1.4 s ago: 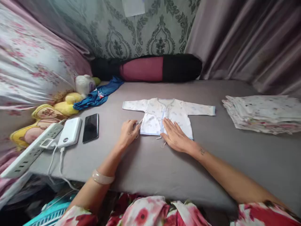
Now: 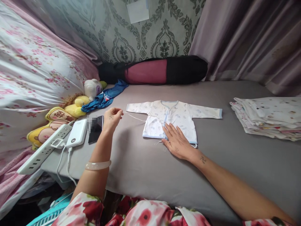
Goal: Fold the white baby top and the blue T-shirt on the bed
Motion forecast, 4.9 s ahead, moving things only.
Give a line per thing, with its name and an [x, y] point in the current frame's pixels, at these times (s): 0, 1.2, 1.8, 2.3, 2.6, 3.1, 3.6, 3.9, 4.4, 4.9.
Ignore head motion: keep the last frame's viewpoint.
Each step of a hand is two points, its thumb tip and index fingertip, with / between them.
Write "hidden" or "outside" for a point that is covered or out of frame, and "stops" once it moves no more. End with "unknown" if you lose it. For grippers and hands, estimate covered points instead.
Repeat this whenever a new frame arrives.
left hand: [124, 111]/[124, 111] [176, 116]/[177, 117] [185, 113]/[188, 112] [188, 115]/[189, 109] [188, 116]/[188, 110] [189, 117]/[189, 110] [192, 116]/[188, 108] [193, 116]/[188, 107] [195, 118]/[189, 106] [173, 107]/[171, 105]
right hand: [162, 140]/[163, 127] [166, 145]/[159, 141] [199, 113]/[195, 118] [206, 114]/[202, 115] [222, 111]/[218, 110] [217, 115]/[220, 114] [223, 97]/[226, 98] [222, 94]/[221, 93] [207, 90]/[207, 91] [193, 96]/[195, 96]

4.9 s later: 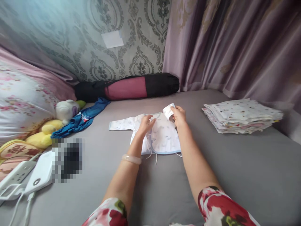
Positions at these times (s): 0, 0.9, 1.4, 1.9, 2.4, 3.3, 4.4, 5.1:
left hand: [155, 119]/[154, 117] [149, 121]/[151, 119] [149, 122]/[150, 120] [145, 123]/[149, 119] [152, 126]/[153, 121] [154, 127]/[152, 121] [152, 128]/[151, 122] [136, 120]/[136, 118]
right hand: [171, 107]/[172, 107] [171, 108]/[171, 109] [152, 119]/[150, 117] [150, 125]/[150, 118] [155, 122]/[156, 117] [160, 120]/[165, 114] [161, 120]/[166, 114] [147, 126]/[150, 119]

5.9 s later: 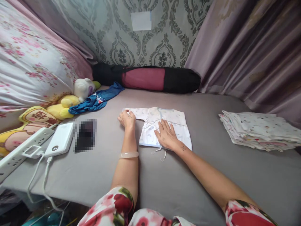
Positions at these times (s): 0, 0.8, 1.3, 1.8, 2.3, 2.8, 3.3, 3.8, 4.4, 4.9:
left hand: [130, 112]/[129, 111] [127, 113]/[123, 112] [127, 115]/[124, 114] [124, 111]/[124, 111] [130, 103]/[129, 104] [146, 102]/[144, 104] [150, 103]/[155, 106] [162, 117]/[164, 111] [162, 118]/[157, 113] [160, 115]/[156, 110]
right hand: [156, 130]/[159, 122] [152, 116]/[154, 110] [152, 116]/[154, 110] [151, 116]/[151, 109] [147, 117]/[150, 110] [168, 109]/[164, 107] [174, 112]/[167, 114] [174, 111]/[172, 107] [164, 120]/[163, 114] [166, 118]/[167, 112]

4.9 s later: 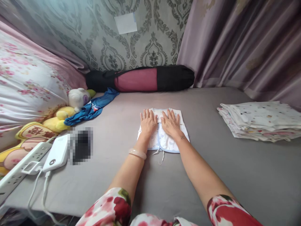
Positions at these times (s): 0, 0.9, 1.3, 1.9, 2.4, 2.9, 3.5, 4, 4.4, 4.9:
left hand: [156, 116]/[151, 111] [155, 116]/[149, 112] [159, 118]/[158, 112] [157, 124]/[156, 117] [158, 136]/[157, 127] [153, 142]/[153, 131] [150, 143]/[150, 130] [141, 139]/[139, 133] [143, 145]/[143, 137] [139, 147]/[142, 139]
right hand: [162, 118]/[163, 112] [168, 117]/[172, 112] [162, 118]/[161, 112] [162, 123]/[162, 116] unknown

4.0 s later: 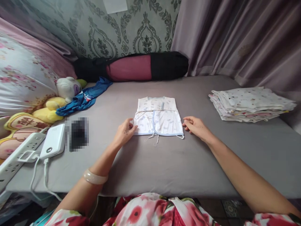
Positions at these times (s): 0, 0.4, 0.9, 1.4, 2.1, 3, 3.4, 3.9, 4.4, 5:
white baby top with blue trim: [157, 116] [158, 116] [157, 116] [157, 113] [156, 106] stops
left hand: [137, 126]/[135, 121] [139, 130]/[139, 124] [135, 132]/[137, 125] [134, 121]/[136, 118] [138, 112]/[139, 107] [142, 108]/[144, 103] [142, 107]/[143, 103] [143, 107]/[143, 103] [154, 105]/[153, 100] [155, 105]/[155, 101]
right hand: [185, 122]/[182, 120] [180, 126]/[178, 121] [184, 133]/[176, 128] [180, 118]/[178, 115] [178, 111]/[177, 105] [173, 109]/[171, 102] [172, 108]/[170, 100] [172, 108]/[173, 100] [163, 104]/[161, 101] [157, 106]/[156, 101]

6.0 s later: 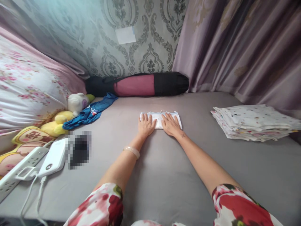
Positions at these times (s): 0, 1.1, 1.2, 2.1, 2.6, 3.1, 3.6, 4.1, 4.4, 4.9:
left hand: [156, 121]/[152, 116] [148, 121]/[146, 116] [146, 121]/[145, 116] [150, 122]/[149, 117] [150, 122]/[150, 118] [150, 122]/[150, 118] [148, 121]/[148, 117] [143, 119]/[145, 114] [139, 118]/[141, 114] [137, 117]/[140, 113]
right hand: [162, 121]/[162, 115] [168, 122]/[170, 115] [170, 121]/[173, 115] [168, 121]/[170, 115] [166, 120]/[168, 115] [160, 120]/[161, 116] [152, 120]/[154, 115] [152, 120]/[153, 115] [146, 121]/[148, 115] [145, 120]/[148, 115]

